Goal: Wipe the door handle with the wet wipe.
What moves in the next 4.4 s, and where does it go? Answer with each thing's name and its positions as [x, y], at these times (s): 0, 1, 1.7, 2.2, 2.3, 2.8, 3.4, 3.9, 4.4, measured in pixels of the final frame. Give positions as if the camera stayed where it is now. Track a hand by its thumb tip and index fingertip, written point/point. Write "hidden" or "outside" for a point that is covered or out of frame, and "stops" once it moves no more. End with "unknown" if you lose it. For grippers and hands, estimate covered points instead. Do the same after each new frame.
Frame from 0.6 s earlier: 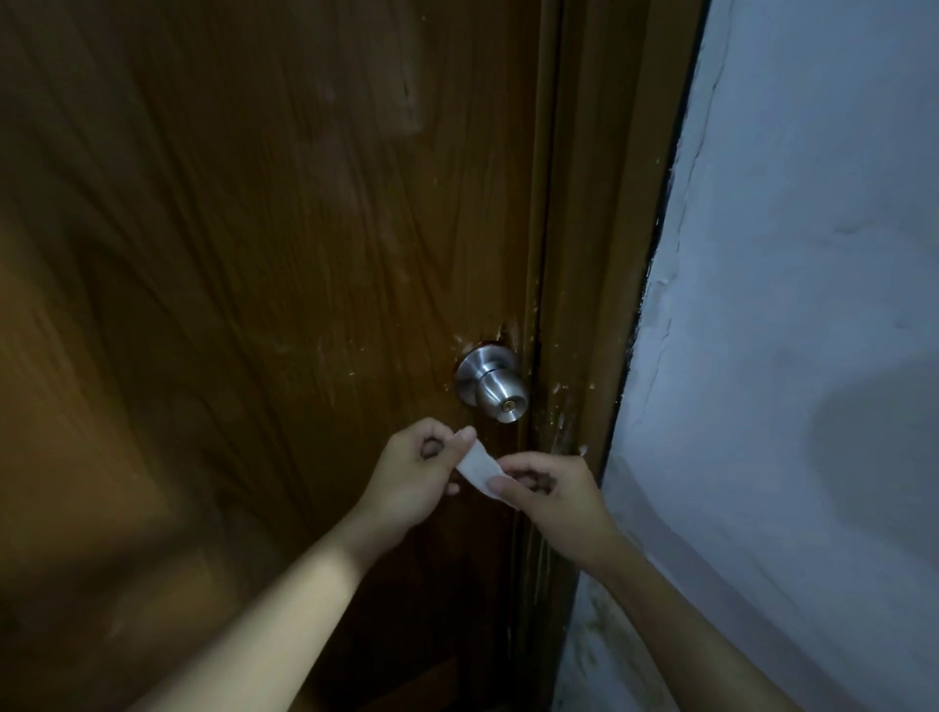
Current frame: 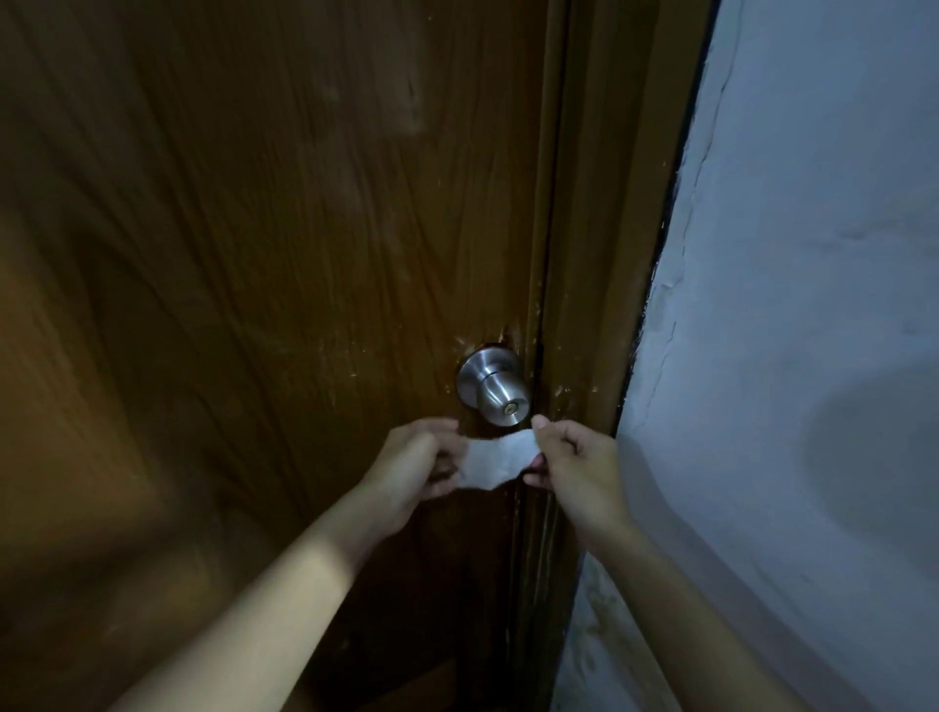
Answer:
white wet wipe: [497, 460] [499, 416] [504, 371] [512, 375] [514, 376] [486, 392] [497, 452] [545, 512] outside
left hand: [464, 446]/[468, 422] [478, 402]/[479, 392] [478, 422]/[482, 414] [488, 366]/[509, 379] [490, 373]/[511, 381] [495, 392]/[519, 387] [506, 475]/[523, 460] [521, 476]/[542, 490] outside
right hand: [538, 421]/[521, 444] [545, 375]/[530, 375] [508, 369]/[504, 331] [494, 441]/[490, 377] [486, 425]/[475, 363] [495, 397]/[481, 360] [505, 495]/[483, 466] [553, 485]/[552, 469] outside

